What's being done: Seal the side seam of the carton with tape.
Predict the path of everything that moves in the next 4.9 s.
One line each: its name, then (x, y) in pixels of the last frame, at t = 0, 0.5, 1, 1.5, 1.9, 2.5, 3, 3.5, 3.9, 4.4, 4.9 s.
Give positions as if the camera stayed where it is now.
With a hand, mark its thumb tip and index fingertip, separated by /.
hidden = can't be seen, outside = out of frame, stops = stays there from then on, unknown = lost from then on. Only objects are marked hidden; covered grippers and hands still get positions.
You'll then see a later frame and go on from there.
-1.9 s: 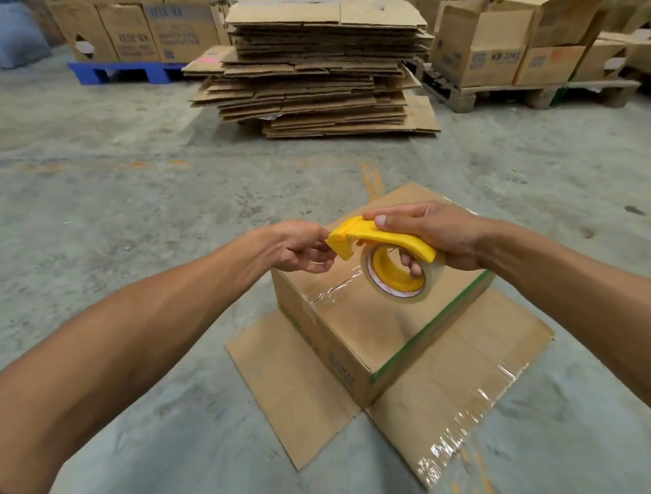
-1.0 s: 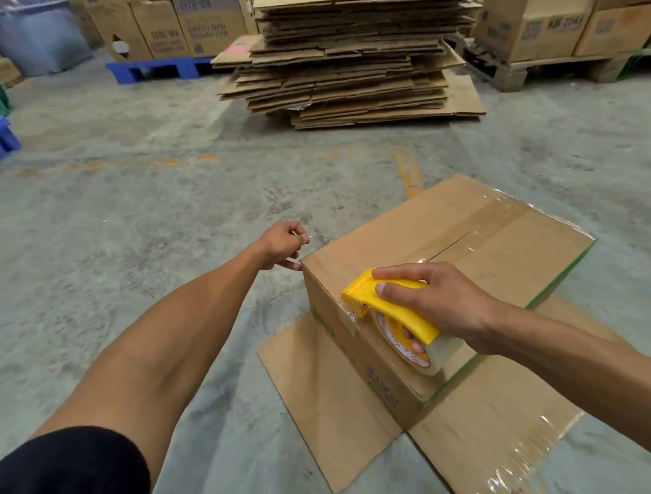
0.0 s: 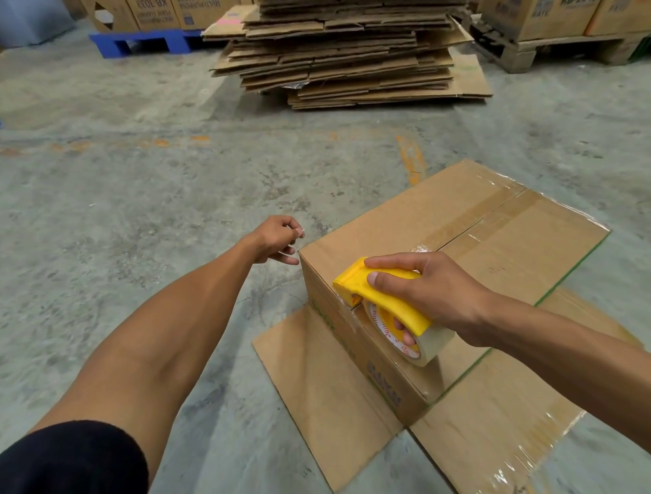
brown cardboard carton with green stripe: (446, 287) (446, 287) (446, 287) (446, 287) (446, 287) (452, 295) (453, 298) (452, 297) (444, 270) (441, 267) (442, 275)
yellow tape dispenser with clear tape roll: (392, 308) (391, 309) (393, 312) (393, 311) (391, 323) (522, 441) (517, 447) (520, 449) (459, 372) (515, 440) (525, 448)
left hand: (298, 232)/(302, 238) (304, 258)/(313, 260) (289, 224)/(298, 219) (301, 234)/(326, 249) (325, 260)/(343, 245) (329, 265)/(347, 242) (332, 268)/(348, 244) (392, 347)/(417, 312) (376, 298)/(404, 278) (392, 291)/(406, 263) (426, 331)/(428, 275)
right hand: (367, 274)/(359, 260) (366, 273)/(359, 262) (367, 273)/(360, 262) (366, 273)/(360, 262) (364, 282)/(359, 273) (482, 387)/(462, 366) (473, 391)/(459, 373) (476, 391)/(459, 369) (428, 327)/(419, 310) (480, 383)/(462, 360) (485, 394)/(468, 372)

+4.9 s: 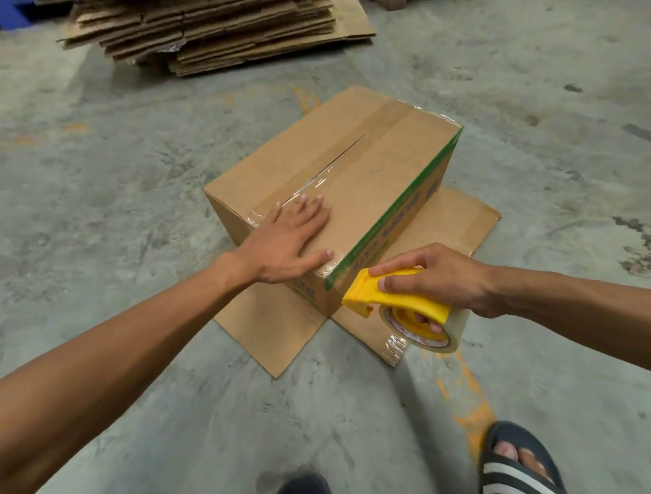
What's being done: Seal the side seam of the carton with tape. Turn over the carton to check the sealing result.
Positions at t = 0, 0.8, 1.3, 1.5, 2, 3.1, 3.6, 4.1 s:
brown cardboard carton with green stripe: (336, 199) (333, 195) (301, 198) (284, 202) (285, 191) (280, 189) (217, 73) (222, 98)
yellow tape dispenser with clear tape roll: (407, 309) (431, 338) (327, 381) (316, 391) (322, 386) hidden hidden hidden
left hand: (331, 250)/(327, 204) (343, 268)/(344, 226) (224, 270)/(226, 228) (185, 268)/(183, 225) (179, 225)/(160, 206) (170, 185)/(140, 173) (138, 182)/(15, 126) (128, 214)/(3, 169)
right hand: (377, 281)/(365, 270) (395, 327)/(388, 329) (361, 403)/(304, 394) (357, 401)/(302, 421) (292, 275)/(275, 269) (353, 131)/(365, 112) (336, 103)/(380, 14) (353, 139)/(399, 43)

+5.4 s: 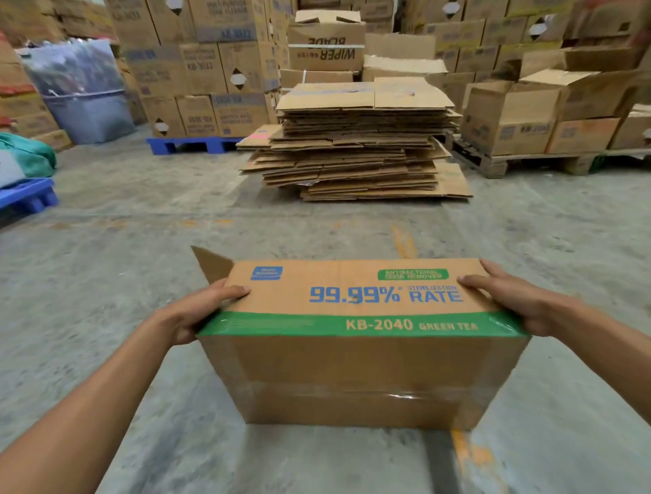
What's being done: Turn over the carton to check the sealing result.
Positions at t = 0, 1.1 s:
brown cardboard carton with green stripe: (361, 336) (346, 308)
left hand: (250, 290)/(253, 287) (267, 338)/(239, 308)
right hand: (459, 279)/(463, 266) (439, 330)/(461, 293)

